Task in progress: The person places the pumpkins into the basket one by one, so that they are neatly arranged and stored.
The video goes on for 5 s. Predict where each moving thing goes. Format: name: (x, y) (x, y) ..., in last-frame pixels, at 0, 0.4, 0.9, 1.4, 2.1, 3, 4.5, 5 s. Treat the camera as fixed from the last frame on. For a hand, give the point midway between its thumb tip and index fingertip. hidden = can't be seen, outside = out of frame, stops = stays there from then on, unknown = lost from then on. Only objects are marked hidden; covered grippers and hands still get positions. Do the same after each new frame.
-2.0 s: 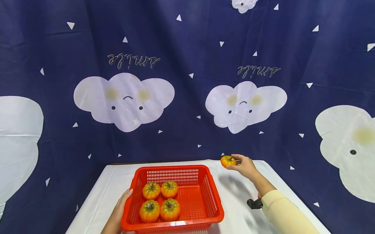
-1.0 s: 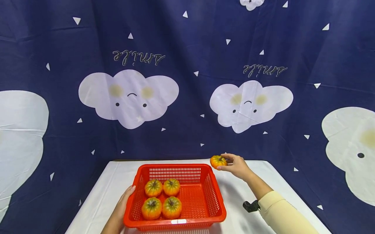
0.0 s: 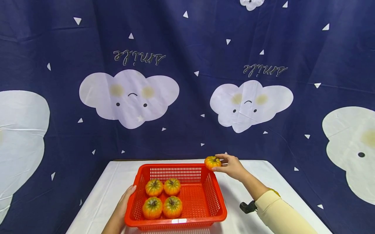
small orange pumpkin: (213, 163) (209, 166) (201, 171) (195, 179) (191, 185) stops
right hand: (214, 163) (211, 165) (202, 170) (195, 178) (191, 185) (191, 181) (267, 192) (270, 193)

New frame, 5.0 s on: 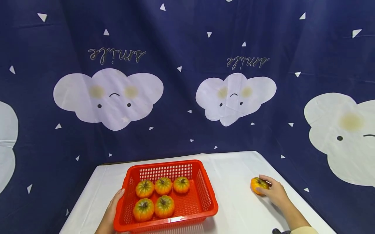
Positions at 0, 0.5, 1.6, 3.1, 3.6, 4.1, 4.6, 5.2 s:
small orange pumpkin: (260, 186) (259, 186) (260, 184) (253, 170) (251, 168) (244, 166) (240, 164) (236, 164)
right hand: (259, 183) (259, 183) (259, 181) (252, 167) (250, 164) (244, 162) (240, 161) (236, 161)

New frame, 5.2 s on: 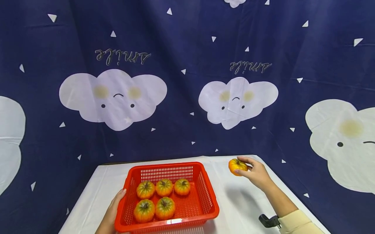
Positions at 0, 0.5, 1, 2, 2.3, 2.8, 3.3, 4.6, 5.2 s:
small orange pumpkin: (238, 167) (233, 169) (229, 170) (220, 174) (217, 176) (211, 179) (205, 181) (192, 191) (188, 196)
right hand: (237, 164) (233, 167) (229, 169) (220, 172) (216, 174) (210, 177) (204, 180) (189, 190) (184, 194)

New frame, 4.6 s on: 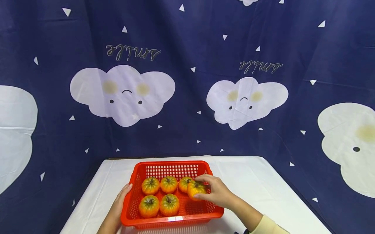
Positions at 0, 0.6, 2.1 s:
small orange pumpkin: (197, 190) (192, 194) (191, 201)
right hand: (194, 188) (189, 192) (187, 202)

